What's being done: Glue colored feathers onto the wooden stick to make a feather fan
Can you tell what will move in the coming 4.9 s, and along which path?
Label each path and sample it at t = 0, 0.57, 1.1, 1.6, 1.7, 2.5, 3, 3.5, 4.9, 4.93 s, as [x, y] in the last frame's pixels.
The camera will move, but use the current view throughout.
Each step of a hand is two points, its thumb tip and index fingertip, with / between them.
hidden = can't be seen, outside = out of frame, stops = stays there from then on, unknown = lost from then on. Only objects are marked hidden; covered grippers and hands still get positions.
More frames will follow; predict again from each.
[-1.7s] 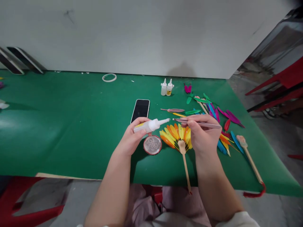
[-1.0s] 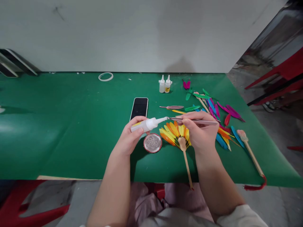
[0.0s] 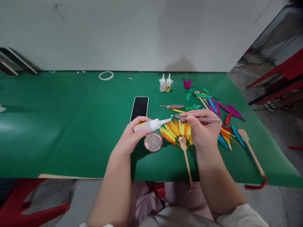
white plastic glue bottle: [150, 125] [153, 125] [117, 109] [121, 111] [123, 112] [129, 112] [132, 113] stops
pink tweezers: [198, 119] [197, 119] [201, 120] [194, 125] [193, 125] [186, 128] [187, 128] [188, 127] [190, 124] [190, 124]
left hand: [146, 130]/[150, 121] [153, 134]/[151, 123] [123, 112]/[121, 107] [130, 114]/[120, 109] [131, 114]/[122, 109] [138, 115]/[128, 110] [141, 117]/[131, 109] stops
right hand: [186, 116]/[190, 117] [186, 116]/[188, 118] [189, 117]/[190, 118] [185, 124]/[184, 125] [183, 125]/[183, 125] [179, 128]/[178, 129] [179, 128]/[178, 129] [179, 128]/[179, 128] [181, 125]/[181, 124] [181, 125]/[181, 124]

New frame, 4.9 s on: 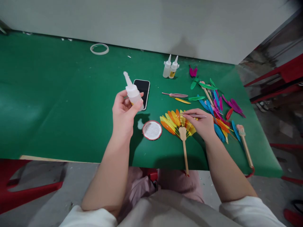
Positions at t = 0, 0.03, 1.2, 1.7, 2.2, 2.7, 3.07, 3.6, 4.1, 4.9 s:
right hand: [183, 115]/[184, 115] [183, 115]/[184, 114] [185, 116]/[186, 116] [182, 118]/[183, 117] [181, 120]/[182, 117] [183, 120]/[183, 119] [183, 118]/[182, 117] [183, 118]/[183, 117] [184, 116]/[182, 119] [185, 121]/[184, 118]

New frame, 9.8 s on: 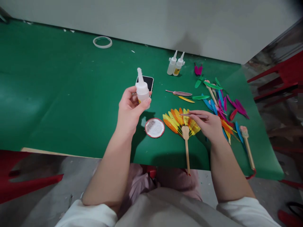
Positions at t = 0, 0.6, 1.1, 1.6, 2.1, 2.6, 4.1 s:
right hand: [191, 115]/[188, 113] [190, 117]/[188, 117] [190, 117]/[188, 117] [190, 116]/[189, 114] [191, 114]/[187, 113] [189, 116]/[191, 116] [184, 120]/[186, 118]

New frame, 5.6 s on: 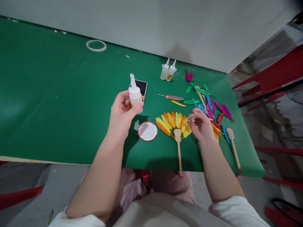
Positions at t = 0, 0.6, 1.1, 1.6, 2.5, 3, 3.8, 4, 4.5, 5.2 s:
white plastic glue bottle: [135, 96] [134, 99] [106, 97] [96, 95] [143, 114] [149, 121] [138, 117] [140, 116] [107, 99] [108, 96]
pink tweezers: [200, 117] [197, 121] [207, 115] [168, 127] [176, 126] [176, 128] [172, 126] [168, 127] [174, 124] [155, 137]
left hand: [144, 104]/[134, 94] [140, 102]/[142, 96] [109, 102]/[120, 94] [81, 90]/[116, 96] [146, 109]/[152, 112] [153, 118]/[157, 121] [136, 118]/[148, 118] [138, 123]/[147, 115] [120, 106]/[116, 94] [130, 101]/[125, 92]
right hand: [194, 112]/[195, 112] [186, 117]/[186, 116] [196, 107]/[199, 108] [158, 128]/[155, 123] [165, 128]/[163, 124] [164, 129]/[160, 124] [161, 128]/[158, 124] [158, 128]/[155, 124] [163, 124]/[159, 119] [148, 138]/[144, 137]

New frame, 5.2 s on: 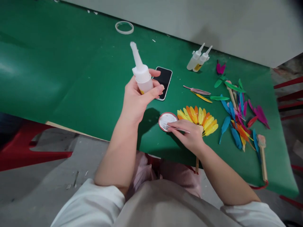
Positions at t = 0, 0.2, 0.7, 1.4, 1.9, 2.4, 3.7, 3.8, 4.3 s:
white plastic glue bottle: [143, 78] [144, 79] [147, 81] [148, 81] [172, 103] [174, 107] stops
pink tweezers: [178, 129] [176, 131] [174, 131] [178, 126] [229, 117] [231, 125] [226, 127] stops
tiny silver rhinestone: hidden hidden hidden hidden [202, 111] [201, 112] [195, 115] stops
left hand: [165, 86]/[159, 76] [165, 86]/[160, 75] [165, 87]/[162, 77] [166, 90]/[163, 79] [174, 107]/[177, 101] [171, 109]/[179, 106] [168, 108]/[178, 106] stops
right hand: [170, 128]/[165, 127] [168, 130]/[162, 129] [167, 130]/[163, 129] [172, 126]/[170, 126] [216, 114]/[217, 111] [213, 121]/[218, 116] [207, 124]/[209, 119] stops

